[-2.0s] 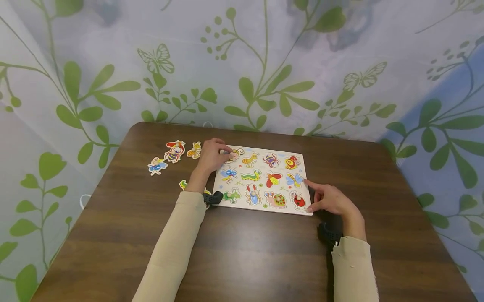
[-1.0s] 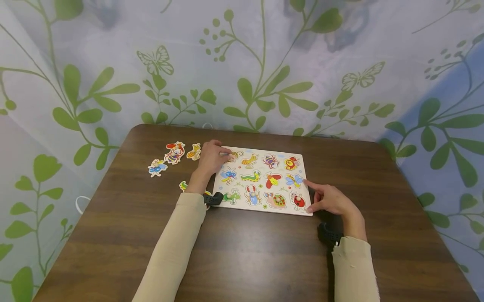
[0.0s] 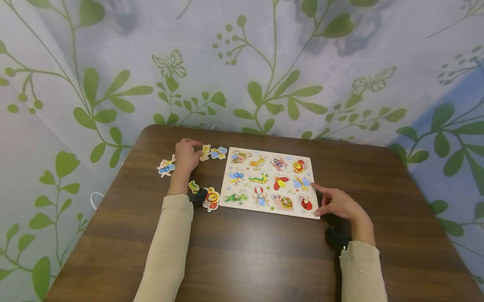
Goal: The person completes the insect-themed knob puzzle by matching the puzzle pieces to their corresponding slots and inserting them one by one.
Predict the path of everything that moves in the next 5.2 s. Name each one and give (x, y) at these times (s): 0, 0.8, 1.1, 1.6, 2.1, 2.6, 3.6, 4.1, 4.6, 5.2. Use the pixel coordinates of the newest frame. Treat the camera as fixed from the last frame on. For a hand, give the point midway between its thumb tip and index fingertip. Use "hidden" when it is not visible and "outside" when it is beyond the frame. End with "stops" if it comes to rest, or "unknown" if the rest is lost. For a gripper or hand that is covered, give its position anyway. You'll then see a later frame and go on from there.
yellow ant puzzle piece: (205, 153) (205, 152) (206, 151) (212, 146) (231, 145) (251, 151) (259, 160) stops
left hand: (204, 148) (205, 151) (206, 150) (213, 144) (232, 144) (252, 154) (262, 161) (260, 159) (219, 150) (225, 152)

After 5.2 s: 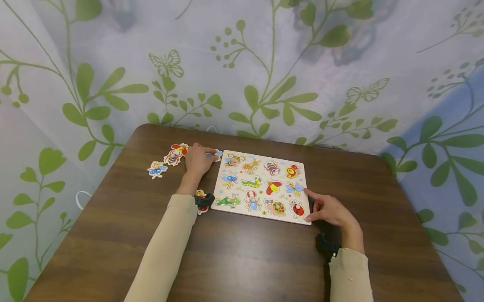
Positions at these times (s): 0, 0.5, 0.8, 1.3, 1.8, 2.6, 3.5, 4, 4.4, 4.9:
blue dragonfly puzzle piece: (214, 155) (213, 153) (216, 150) (228, 148) (259, 163) (297, 188) stops
left hand: (219, 154) (217, 151) (220, 149) (234, 149) (267, 164) (301, 188) (302, 189) (297, 168) (248, 147) (187, 144)

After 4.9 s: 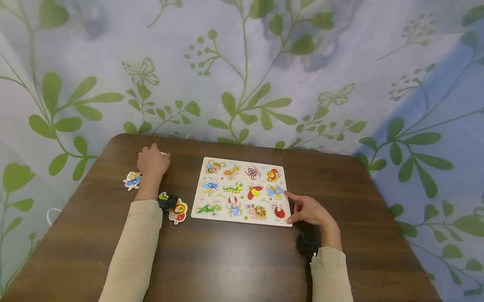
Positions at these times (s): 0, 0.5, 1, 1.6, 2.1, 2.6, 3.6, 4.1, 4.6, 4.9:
red-winged firefly puzzle piece: (163, 154) (163, 157) (175, 165) (176, 165) (177, 164) (186, 156) (244, 180) (254, 190) stops
left hand: (165, 151) (163, 159) (177, 165) (178, 163) (178, 163) (187, 156) (247, 180) (258, 188) stops

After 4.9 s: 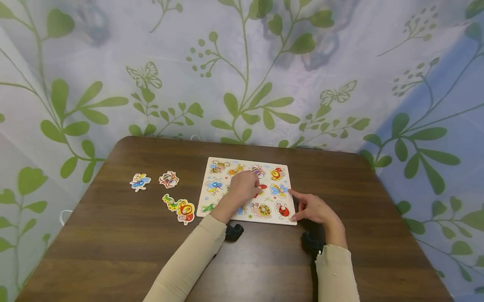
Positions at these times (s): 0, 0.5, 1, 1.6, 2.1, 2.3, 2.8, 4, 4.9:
striped spider puzzle piece: (169, 180) (169, 180) (169, 180) (169, 179) (170, 178) (173, 178) (184, 174) (232, 178) (255, 173)
left hand: (262, 190) (239, 174) (209, 173) (175, 173) (174, 177) (177, 176) (189, 172) (237, 176) (261, 170)

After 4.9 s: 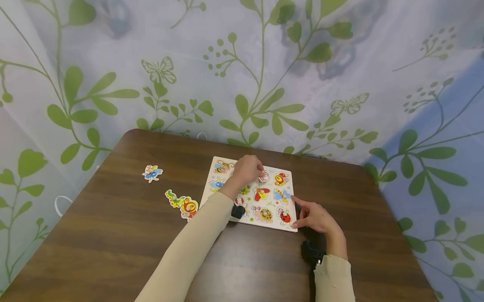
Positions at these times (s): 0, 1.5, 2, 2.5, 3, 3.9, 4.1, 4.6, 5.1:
blue fly puzzle piece: (152, 173) (152, 173) (152, 173) (152, 173) (153, 174) (172, 173) (173, 173) (178, 175) (178, 175)
left hand: (267, 173) (265, 173) (236, 162) (200, 159) (152, 166) (171, 172) (170, 172) (177, 173) (180, 174)

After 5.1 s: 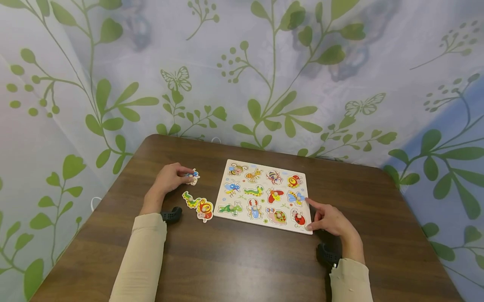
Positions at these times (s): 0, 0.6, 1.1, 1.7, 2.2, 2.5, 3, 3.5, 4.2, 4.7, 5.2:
blue fly puzzle piece: (192, 176) (191, 175) (212, 177) (230, 183) (232, 188) stops
red and yellow beetle puzzle piece: (204, 210) (204, 210) (204, 210) (204, 210) (204, 210) (204, 210) (204, 210) (204, 210) (205, 206) (205, 206) (206, 184)
left hand: (195, 176) (194, 175) (216, 177) (234, 183) (236, 188) (236, 189) (237, 189) (234, 186) (207, 202) (208, 207) (210, 182)

